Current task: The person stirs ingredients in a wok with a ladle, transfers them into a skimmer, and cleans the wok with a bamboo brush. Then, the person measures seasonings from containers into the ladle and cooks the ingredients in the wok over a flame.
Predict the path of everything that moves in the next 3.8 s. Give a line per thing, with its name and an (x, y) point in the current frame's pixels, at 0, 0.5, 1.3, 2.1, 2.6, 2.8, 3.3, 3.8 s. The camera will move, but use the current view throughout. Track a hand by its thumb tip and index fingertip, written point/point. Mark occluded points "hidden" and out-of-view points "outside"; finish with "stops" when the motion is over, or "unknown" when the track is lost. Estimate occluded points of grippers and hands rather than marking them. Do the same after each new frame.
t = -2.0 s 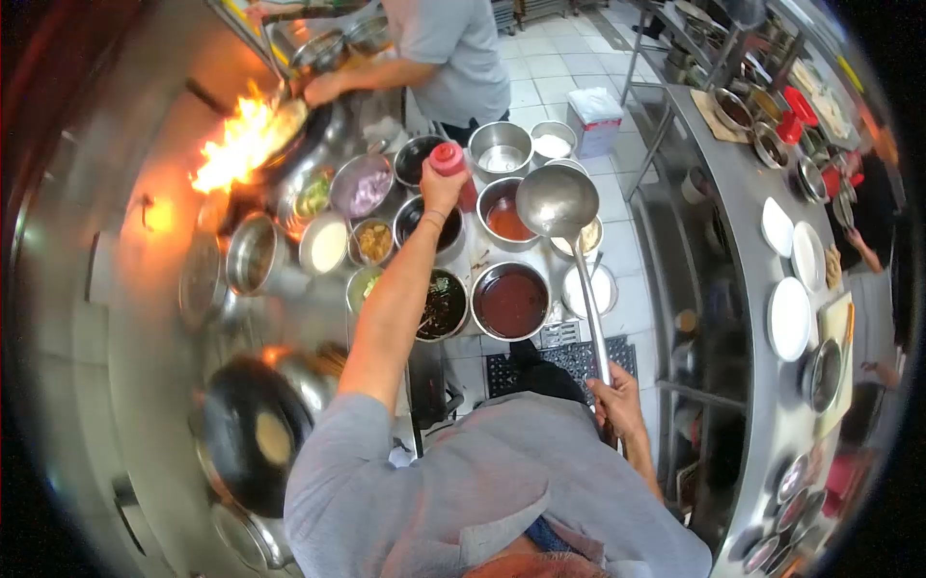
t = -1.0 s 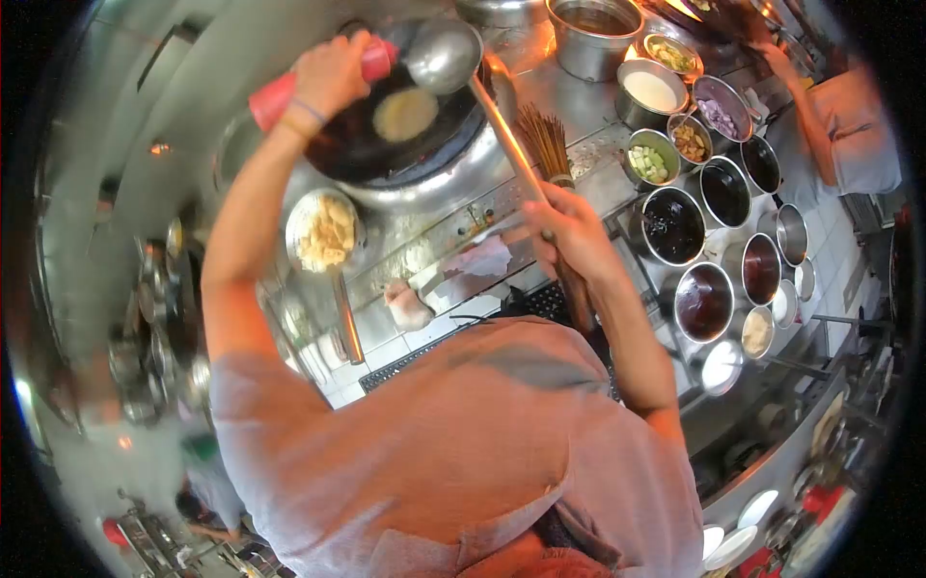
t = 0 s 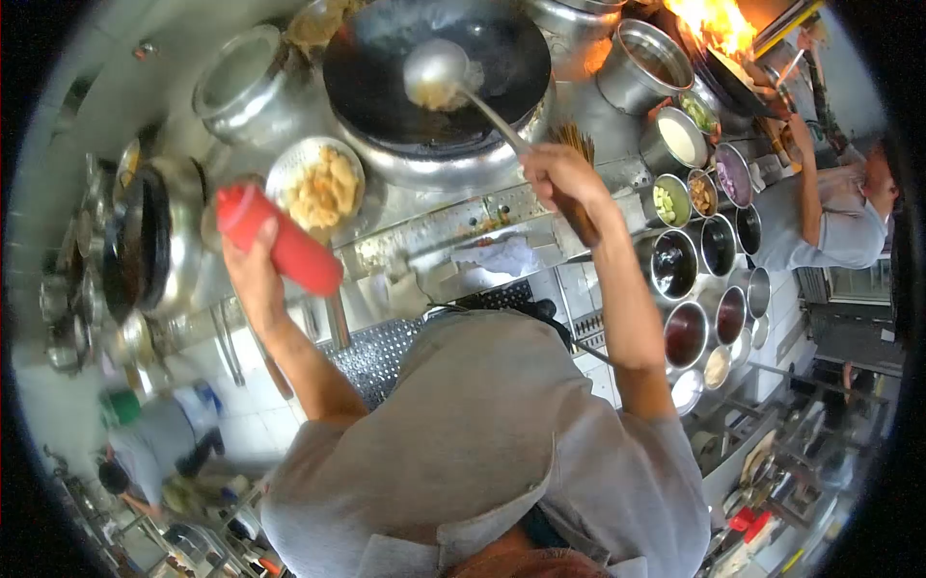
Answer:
red squeeze bottle: (279, 240) (296, 256) (354, 220) (409, 194) (373, 186) (340, 216) (293, 295) (363, 202)
long steel ladle: (486, 110) (492, 98) (692, 238) (733, 310) (721, 236) (626, 142) (484, 99) (517, 101)
left hand: (272, 218)/(242, 195) (290, 244)/(255, 224) (347, 200)/(313, 160) (407, 174)/(370, 115) (380, 184)/(345, 138) (347, 212)/(310, 168) (287, 292)/(247, 259) (369, 198)/(323, 160)
right hand: (522, 164)/(520, 170) (510, 168)/(510, 168) (649, 307)/(661, 289) (693, 345)/(695, 336) (692, 332)/(692, 316) (641, 264)/(639, 239) (510, 163)/(509, 155) (553, 214)/(556, 181)

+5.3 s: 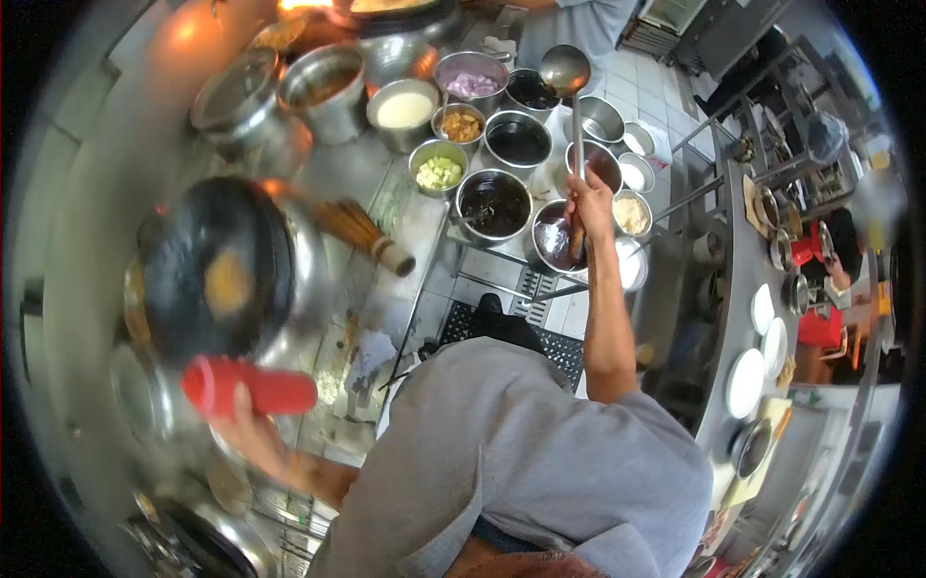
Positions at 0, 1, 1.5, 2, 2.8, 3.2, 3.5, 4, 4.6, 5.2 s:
red squeeze bottle: (249, 389) (284, 516) (275, 506) (316, 429) (574, 99) (553, 119) stops
long steel ladle: (576, 123) (254, 282) (261, 266) (257, 267) (266, 274) (266, 274) (248, 268) (249, 273) (250, 273) (256, 244)
left hand: (235, 385)/(194, 369) (280, 516)/(255, 514) (276, 502)/(248, 504) (345, 435)/(280, 403) (432, 324)/(430, 297) (354, 400)/(340, 383) (325, 433)/(310, 419) (265, 486)/(260, 479) (209, 376)/(205, 372) (217, 412)/(198, 390)
right hand: (571, 177)/(568, 176) (285, 316)/(278, 308) (301, 304)/(288, 288) (308, 291)/(285, 268) (555, 98)/(588, 86) (466, 126)/(469, 112) (277, 265)/(280, 288) (311, 294)/(300, 283) (303, 304)/(292, 286) (331, 289)/(324, 260)

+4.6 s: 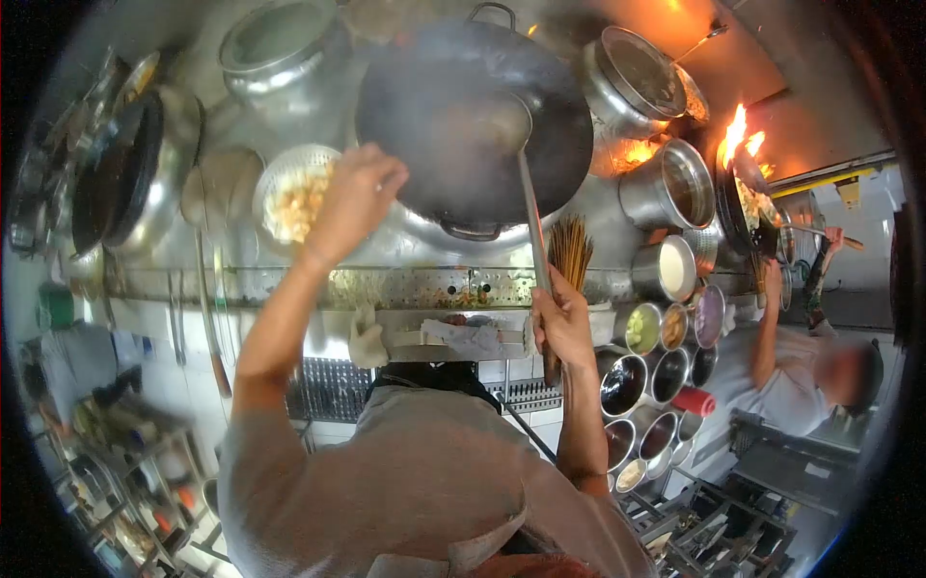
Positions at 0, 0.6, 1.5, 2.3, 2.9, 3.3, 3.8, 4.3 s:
long steel ladle: (528, 195) (569, 205) (532, 226) (511, 235) (546, 210) (583, 204) (538, 177) (231, 31)
left hand: (397, 177)/(399, 169) (426, 274)/(458, 246) (260, 489)/(278, 482) (275, 375)/(279, 394) (504, 244)/(479, 243) (503, 246)/(484, 247) (471, 320)/(479, 291) (247, 444)/(247, 429)
right hand: (538, 292)/(542, 263) (574, 330)/(585, 302) (561, 323)/(558, 291) (515, 313)/(522, 281) (541, 295)/(543, 265) (562, 319)/(580, 284) (533, 324)/(532, 297) (225, 46)/(231, 51)

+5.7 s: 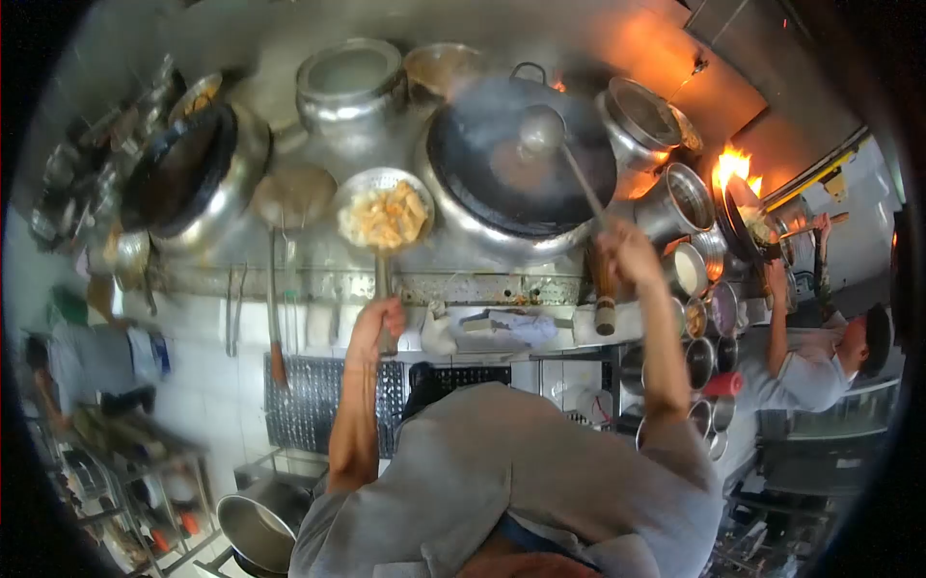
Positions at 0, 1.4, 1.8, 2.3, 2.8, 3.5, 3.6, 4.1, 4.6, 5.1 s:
long steel ladle: (576, 173) (611, 228) (609, 226) (629, 173) (609, 189) (611, 189) (607, 182) (597, 225) (620, 216) (589, 223)
perforated steel skimmer: (385, 212) (531, 148) (519, 147) (505, 143) (515, 140) (519, 115) (519, 114) (477, 100) (381, 218) (385, 215)
batch of fried food pieces: (386, 217) (538, 159) (534, 160) (520, 158) (539, 164) (544, 181) stops
left hand: (394, 301)/(392, 304) (520, 229)/(518, 235) (514, 224)/(508, 228) (498, 213)/(489, 217) (502, 216)/(494, 220) (486, 206)/(477, 202) (487, 205)/(479, 204) (452, 208)/(444, 201) (372, 314)/(374, 314) (542, 251)/(536, 232)
right hand: (603, 236)/(599, 224) (606, 266)/(605, 272) (606, 266)/(604, 268) (633, 266)/(644, 233) (620, 265)/(629, 230) (614, 273)/(626, 239) (611, 270)/(623, 235) (630, 305)/(630, 269) (608, 276)/(617, 250) (643, 282)/(635, 247)

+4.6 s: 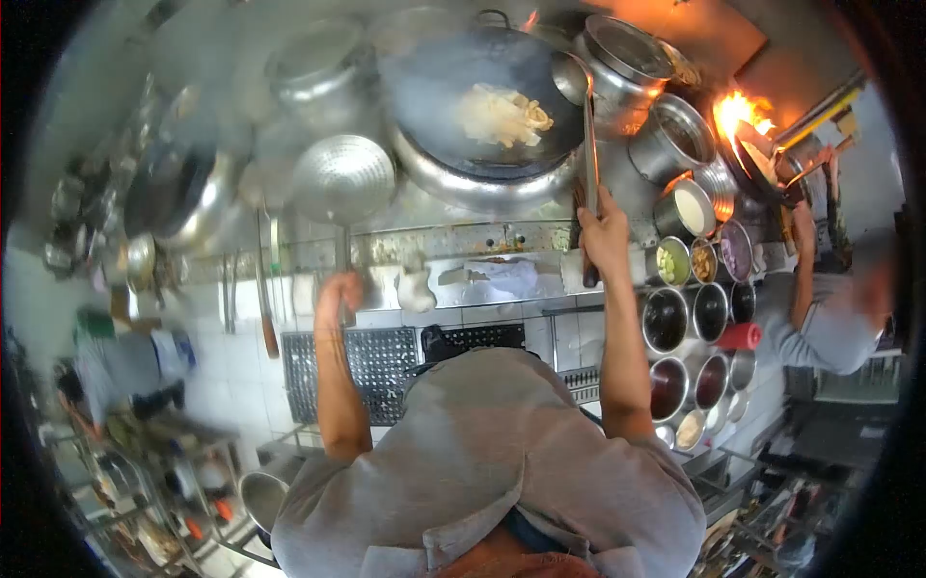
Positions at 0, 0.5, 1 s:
long steel ladle: (589, 144) (553, 155) (571, 192)
left hand: (348, 275)/(350, 275) (499, 189)/(490, 170) (530, 176)/(513, 182)
right hand: (583, 211)/(593, 183) (624, 215)/(609, 176) (647, 289)/(642, 245)

